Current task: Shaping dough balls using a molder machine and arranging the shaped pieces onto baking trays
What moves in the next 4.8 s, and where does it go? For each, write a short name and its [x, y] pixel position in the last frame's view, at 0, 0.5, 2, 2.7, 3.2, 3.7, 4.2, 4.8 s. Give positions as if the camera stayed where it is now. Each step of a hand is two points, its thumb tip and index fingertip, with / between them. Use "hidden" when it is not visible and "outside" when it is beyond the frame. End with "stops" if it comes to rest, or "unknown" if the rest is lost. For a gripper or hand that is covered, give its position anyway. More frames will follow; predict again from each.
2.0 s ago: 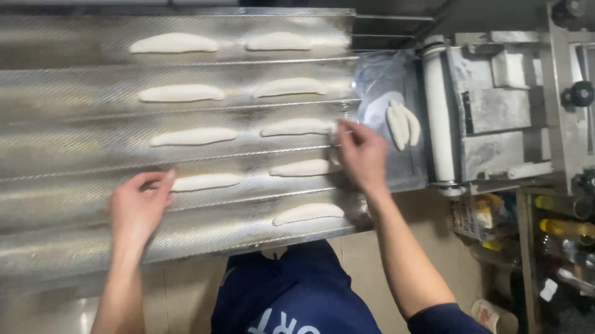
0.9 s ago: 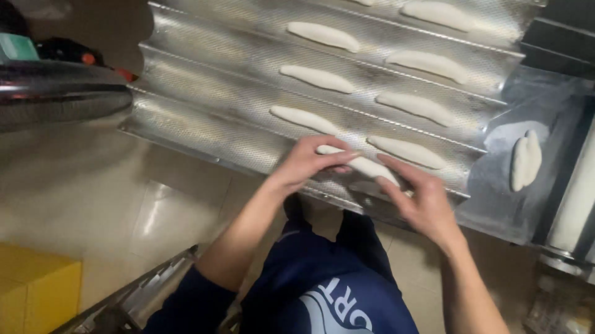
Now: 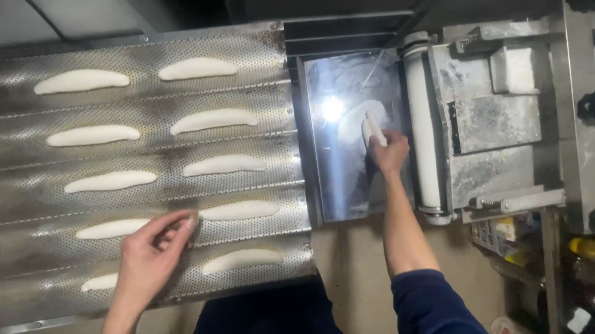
shaped dough piece: [376, 130] [369, 132] hidden outside outside outside hidden hidden
shaped dough piece: [366, 134] [366, 134] [363, 144] [70, 150] outside outside hidden hidden
left hand: [192, 227]/[193, 215] [277, 169]/[282, 161] unknown
right hand: [373, 138]/[380, 133] [379, 126]/[367, 121] [379, 154]/[388, 144] [158, 163]/[149, 129] outside [299, 218]/[301, 197] outside outside

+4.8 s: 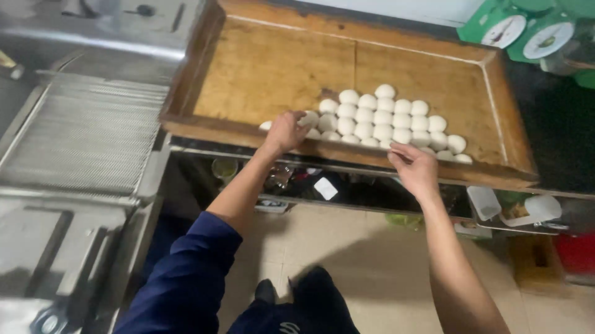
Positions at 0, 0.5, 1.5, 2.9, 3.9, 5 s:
round dough ball: [309, 120] [302, 93] hidden [92, 60] [83, 32] hidden
round dough ball: [385, 93] [382, 81] outside hidden hidden hidden
round dough ball: [267, 126] [267, 126] hidden [79, 39] hidden hidden
left hand: [307, 130]/[305, 118] [314, 95]/[299, 87] [201, 81]/[206, 77] [70, 40]/[88, 41] [37, 31]/[73, 30] [269, 132]/[265, 126]
right hand: [387, 156]/[390, 143] [371, 95]/[374, 84] [150, 3]/outside outside [75, 8]/[74, 2] [375, 76]/[381, 75]

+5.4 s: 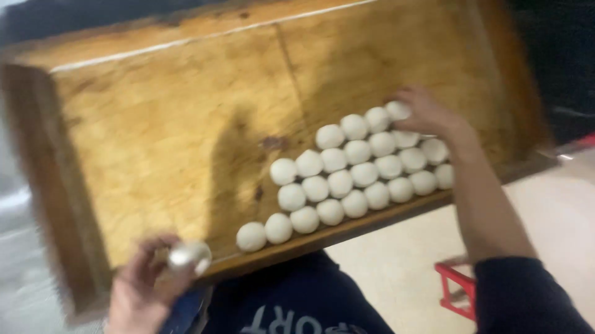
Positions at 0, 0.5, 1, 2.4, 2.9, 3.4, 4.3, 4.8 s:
round dough ball: [189, 257] [61, 292] outside outside hidden hidden hidden hidden
round dough ball: [398, 111] [446, 99] outside hidden hidden hidden hidden hidden
round dough ball: [284, 171] [296, 171] outside hidden hidden hidden hidden hidden
left hand: [202, 259]/[189, 245] [288, 202]/[288, 184] outside outside unknown
right hand: [395, 126]/[387, 101] [444, 99]/[436, 89] outside outside outside outside outside outside

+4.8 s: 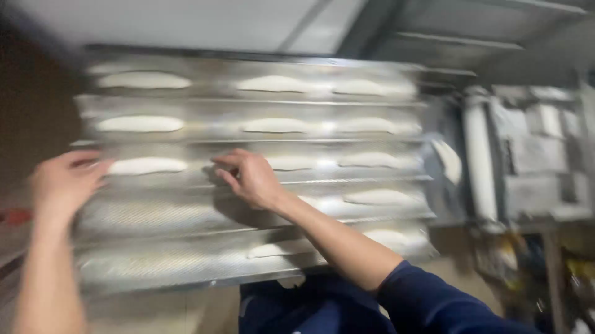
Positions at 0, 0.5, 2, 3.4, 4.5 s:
shaped dough piece: [147, 166] [160, 158] stops
shaped dough piece: [448, 161] [455, 161] [144, 206] [141, 218] [141, 218]
shaped dough piece: hidden [466, 155] [480, 151] [143, 254] hidden
left hand: [110, 167]/[106, 162] [282, 172]/[277, 161] [128, 198]/[120, 194] [127, 242]/[123, 238] outside
right hand: [222, 172]/[217, 163] [454, 179]/[465, 167] [473, 157]/[475, 151] [181, 260]/[175, 248] outside

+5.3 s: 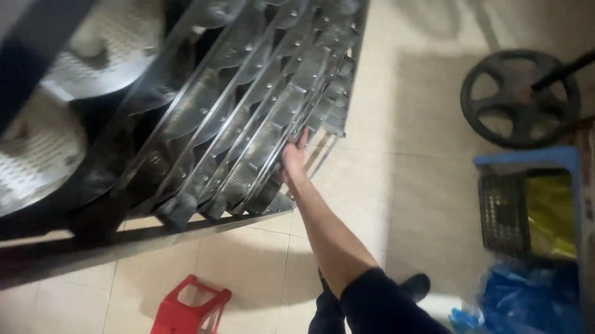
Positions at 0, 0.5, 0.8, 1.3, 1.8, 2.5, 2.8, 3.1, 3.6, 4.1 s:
perforated metal baguette tray: [299, 139] [343, 195] [507, 234] outside outside stops
left hand: [229, 293]/[209, 288] [252, 256]/[265, 249] unknown
right hand: [291, 136]/[310, 126] [483, 251]/[460, 247] outside outside outside outside unknown

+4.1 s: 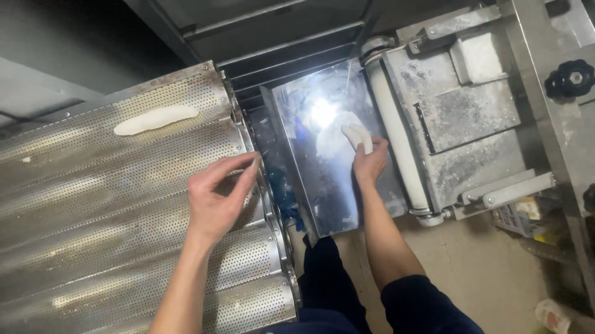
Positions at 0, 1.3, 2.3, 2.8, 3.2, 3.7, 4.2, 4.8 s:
shaped dough piece: [358, 138] [165, 173] [165, 173] hidden hidden hidden hidden hidden
shaped dough piece: hidden [350, 138] [201, 211] hidden hidden hidden hidden hidden
left hand: [257, 170]/[259, 159] [206, 193]/[198, 181] [170, 220]/[161, 214] outside outside outside outside outside
right hand: [360, 146]/[374, 139] [358, 146]/[363, 141] [256, 206]/[252, 184] outside outside outside outside outside

